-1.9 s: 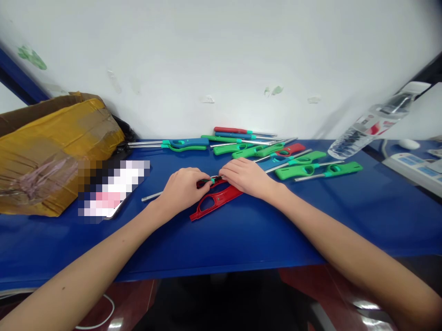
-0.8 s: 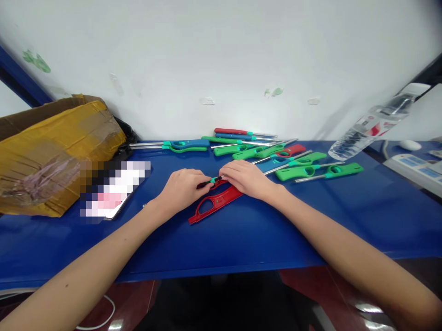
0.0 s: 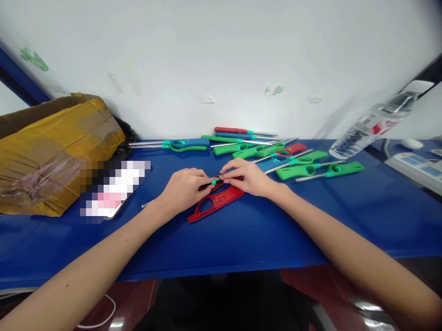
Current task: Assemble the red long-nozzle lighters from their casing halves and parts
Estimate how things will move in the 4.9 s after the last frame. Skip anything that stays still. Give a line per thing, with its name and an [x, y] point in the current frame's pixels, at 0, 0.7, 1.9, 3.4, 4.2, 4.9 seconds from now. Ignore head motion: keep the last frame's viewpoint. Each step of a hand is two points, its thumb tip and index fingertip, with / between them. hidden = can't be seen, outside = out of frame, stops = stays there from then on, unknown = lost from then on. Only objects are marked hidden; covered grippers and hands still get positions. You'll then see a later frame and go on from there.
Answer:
right hand: [226, 180]/[219, 183] [235, 177]/[219, 182] [225, 176]/[224, 182] [224, 176]/[221, 180] [222, 178]/[219, 181] [223, 182]/[219, 184]

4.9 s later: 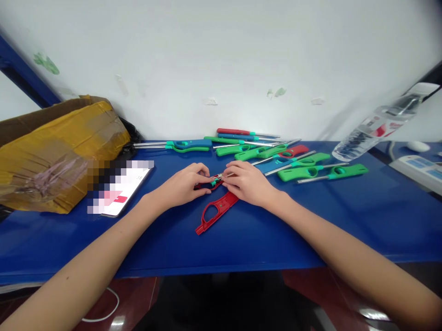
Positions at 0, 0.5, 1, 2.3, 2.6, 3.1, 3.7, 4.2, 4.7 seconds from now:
left hand: [209, 191]/[217, 182] [208, 189]/[215, 183] [210, 184]/[219, 170] [206, 180]/[212, 177] [207, 177]/[211, 178] [205, 178]/[208, 179] [208, 177]/[207, 180] [213, 184]/[213, 181] [215, 191]/[219, 180]
right hand: [225, 183]/[221, 185] [227, 184]/[217, 183] [225, 181]/[223, 175] [226, 178]/[222, 176] [225, 180]/[222, 179] [224, 181]/[221, 181] [221, 183]/[220, 183] [228, 175]/[221, 173] [229, 182]/[223, 178]

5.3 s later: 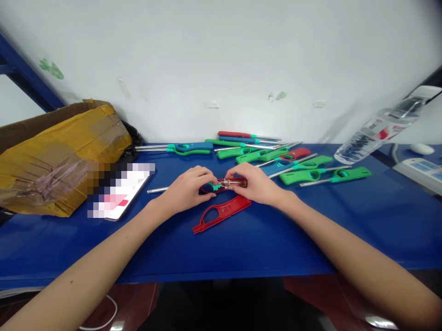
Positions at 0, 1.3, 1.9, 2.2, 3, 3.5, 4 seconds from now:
left hand: [213, 193]/[216, 187] [215, 193]/[217, 187] [215, 193]/[216, 186] [216, 194]/[218, 186] [215, 194]/[222, 184] [220, 181]/[222, 181] [224, 184]/[223, 182]

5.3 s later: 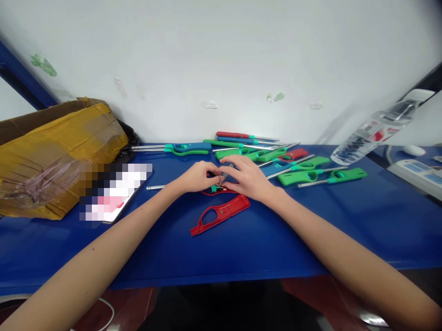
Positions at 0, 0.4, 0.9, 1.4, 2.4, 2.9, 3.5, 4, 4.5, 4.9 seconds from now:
small translucent gas tank with valve: [225, 176] [225, 176] [228, 177] [228, 181] [229, 182] [229, 181] [229, 181] [230, 181] [231, 183] [231, 189]
left hand: [223, 179]/[224, 181] [224, 180]/[223, 182] [223, 178]/[222, 182] [217, 195]/[220, 188] [217, 193]/[219, 188] [221, 188]/[220, 185] [218, 184]/[222, 184] [217, 185]/[219, 186] [215, 186]/[217, 188] [215, 187]/[217, 189]
right hand: [224, 181]/[217, 171] [223, 182]/[217, 175] [231, 180]/[224, 177] [231, 183]/[227, 182] [232, 185]/[228, 183] [231, 182]/[226, 181] [231, 182]/[226, 181] [231, 183]/[227, 181] [234, 187]/[227, 184] [232, 192]/[227, 191]

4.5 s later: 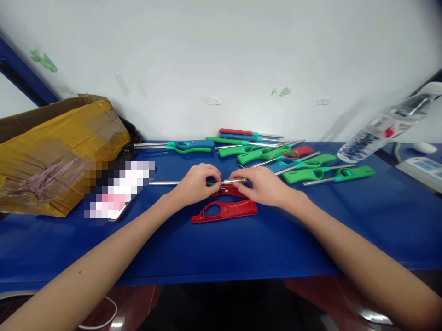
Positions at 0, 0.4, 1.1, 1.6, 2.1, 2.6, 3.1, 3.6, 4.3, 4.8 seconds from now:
left hand: [218, 184]/[220, 186] [219, 185]/[220, 187] [220, 185]/[222, 188] [220, 192]/[224, 188] [219, 191]/[219, 184] [221, 190]/[220, 185] [220, 190]/[223, 187] [219, 190]/[223, 188] [219, 190]/[222, 186] [209, 192]/[211, 182]
right hand: [237, 185]/[230, 182] [236, 190]/[230, 189] [236, 188]/[230, 190] [237, 189]/[229, 190] [234, 187]/[227, 186] [235, 186]/[226, 184] [238, 185]/[233, 185] [239, 185]/[234, 185] [235, 191]/[227, 187] [231, 192]/[224, 185]

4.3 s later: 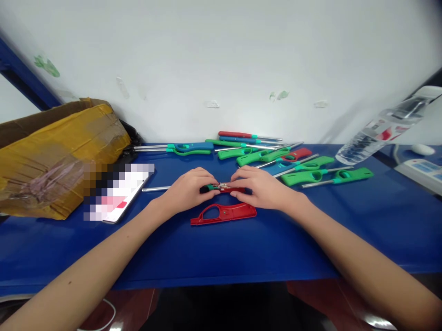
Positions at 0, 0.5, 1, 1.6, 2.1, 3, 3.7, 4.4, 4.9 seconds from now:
left hand: [218, 192]/[221, 189] [209, 194]/[211, 184] [209, 195]/[214, 180] [210, 193]/[215, 182] [209, 192]/[215, 181] [212, 195]/[216, 184] [213, 195]/[217, 184] stops
right hand: [234, 193]/[227, 189] [230, 194]/[223, 187] [229, 190]/[225, 186] [232, 184]/[228, 184] stops

